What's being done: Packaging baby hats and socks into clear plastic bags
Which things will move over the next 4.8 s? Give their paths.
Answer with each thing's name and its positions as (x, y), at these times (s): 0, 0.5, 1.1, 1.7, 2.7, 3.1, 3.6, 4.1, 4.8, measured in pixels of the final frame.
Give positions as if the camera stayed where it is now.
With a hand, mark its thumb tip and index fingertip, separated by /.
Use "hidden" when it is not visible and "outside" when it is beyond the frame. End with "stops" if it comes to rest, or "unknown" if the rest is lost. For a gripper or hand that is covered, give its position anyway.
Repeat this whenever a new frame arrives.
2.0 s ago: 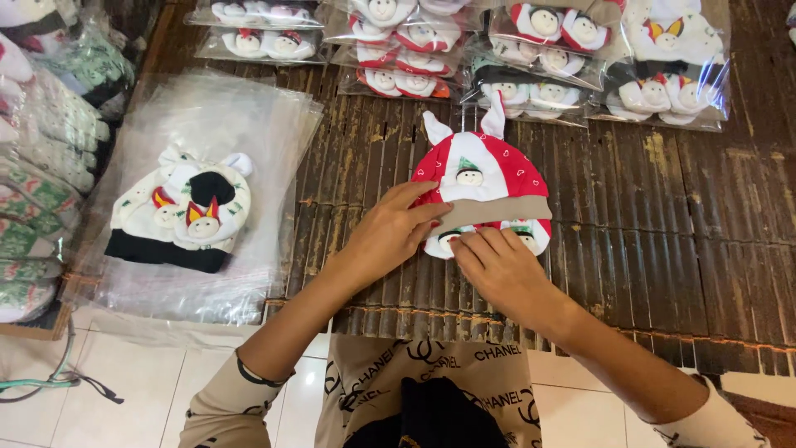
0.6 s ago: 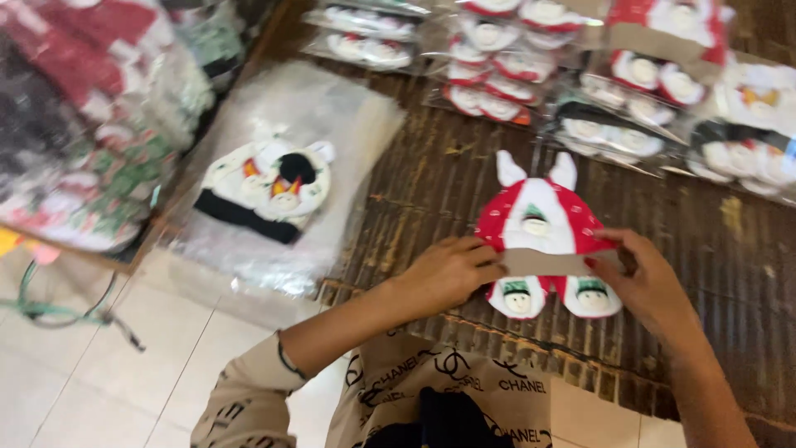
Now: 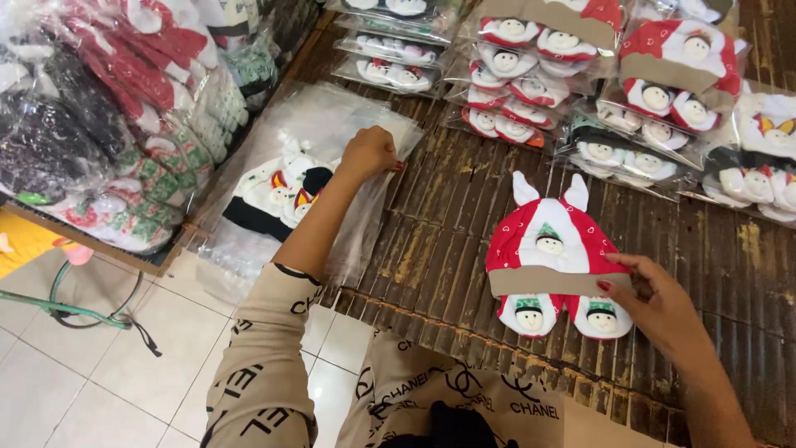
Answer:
red and white baby hat with matching socks: (556, 263) (558, 258) (558, 258) (558, 258) (551, 261) (606, 298) (595, 297) (603, 293) (613, 292)
clear plastic bag: (333, 193) (332, 190) (358, 193) (440, 200) (509, 183) (545, 176) (521, 198) (532, 199) (509, 189)
left hand: (392, 163)/(388, 160) (381, 136)/(379, 129) (401, 160)/(405, 138) (396, 194)/(394, 161) (482, 189)/(480, 186) (577, 235)/(583, 216) (581, 283)/(580, 271) (571, 241)/(584, 244) (573, 236)/(573, 240)
right hand: (609, 292)/(606, 261) (628, 274)/(645, 226) (400, 181)/(401, 183) (497, 151)/(493, 152) (579, 270)/(590, 256) (652, 294)/(647, 260) (587, 349)/(605, 296) (606, 338)/(606, 305) (625, 346)/(629, 303)

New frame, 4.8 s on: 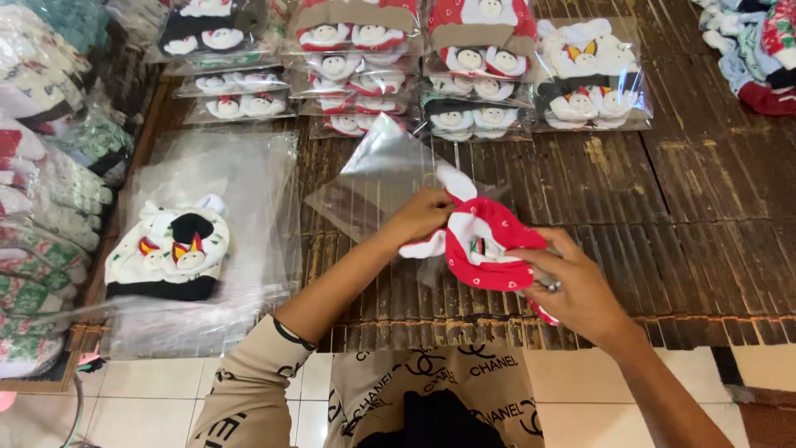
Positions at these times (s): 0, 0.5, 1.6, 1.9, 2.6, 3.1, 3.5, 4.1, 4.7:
red and white baby hat with matching socks: (491, 249) (490, 251) (497, 229) (472, 244) (456, 235) (460, 234) (458, 239) (447, 243) (445, 245)
clear plastic bag: (392, 187) (397, 191) (382, 191) (383, 194) (406, 186) (425, 190) (427, 194) (437, 198) (444, 200)
left hand: (461, 208)/(463, 211) (440, 199)/(461, 190) (454, 192)/(465, 173) (448, 193)/(458, 172) (489, 234)/(503, 209) (459, 256)/(484, 232) (433, 283)/(439, 243) (424, 288)/(431, 258) (409, 271)/(413, 256)
right hand: (522, 292)/(511, 253) (519, 277)/(513, 259) (527, 244)/(525, 247) (498, 275)/(486, 249) (478, 271)/(470, 237) (514, 233)/(533, 209) (503, 247)/(495, 209) (510, 254)/(499, 251) (504, 272)/(489, 245)

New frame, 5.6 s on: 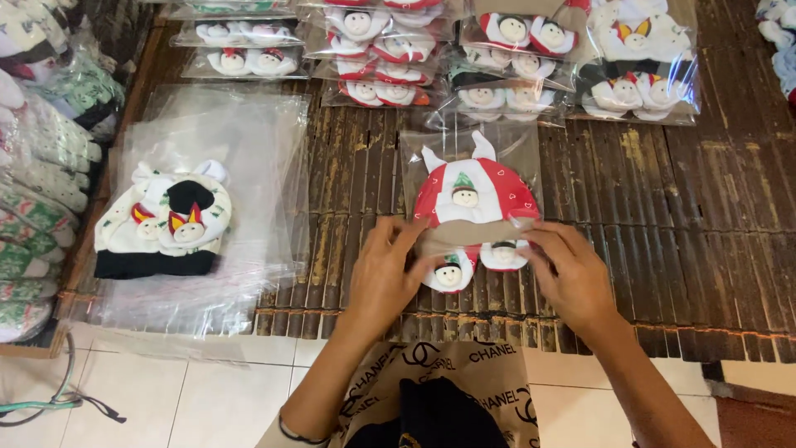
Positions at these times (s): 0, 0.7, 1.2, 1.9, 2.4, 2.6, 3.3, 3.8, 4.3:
red and white baby hat with matching socks: (474, 213) (478, 206) (485, 200) (487, 245) (461, 210) (456, 203) (456, 212) (459, 207) (469, 202)
clear plastic bag: (473, 199) (476, 193) (481, 195) (474, 220) (458, 216) (453, 213) (457, 223) (458, 221) (469, 211)
left hand: (437, 258)/(428, 224) (436, 282)/(451, 215) (467, 262)/(474, 213) (489, 308)/(507, 262) (496, 293)/(508, 255) (494, 294)/(504, 258) (394, 270)/(404, 272) (396, 265)/(394, 271) (414, 273)/(412, 265)
right hand: (522, 252)/(523, 238) (523, 275)/(536, 241) (471, 287)/(492, 236) (488, 337)/(497, 302) (453, 304)/(454, 241) (446, 268)/(451, 210) (571, 239)/(559, 245) (548, 245)/(543, 251) (561, 232)/(557, 238)

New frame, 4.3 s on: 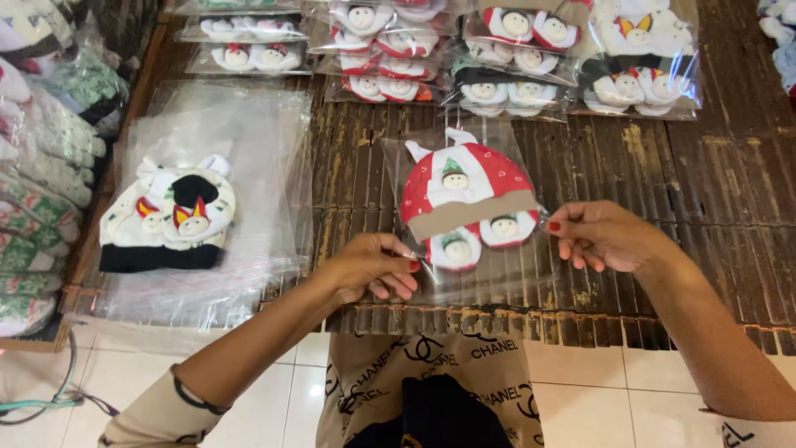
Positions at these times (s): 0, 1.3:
clear plastic bag: (466, 207) (471, 191)
left hand: (413, 268)/(411, 261) (411, 239)/(412, 243)

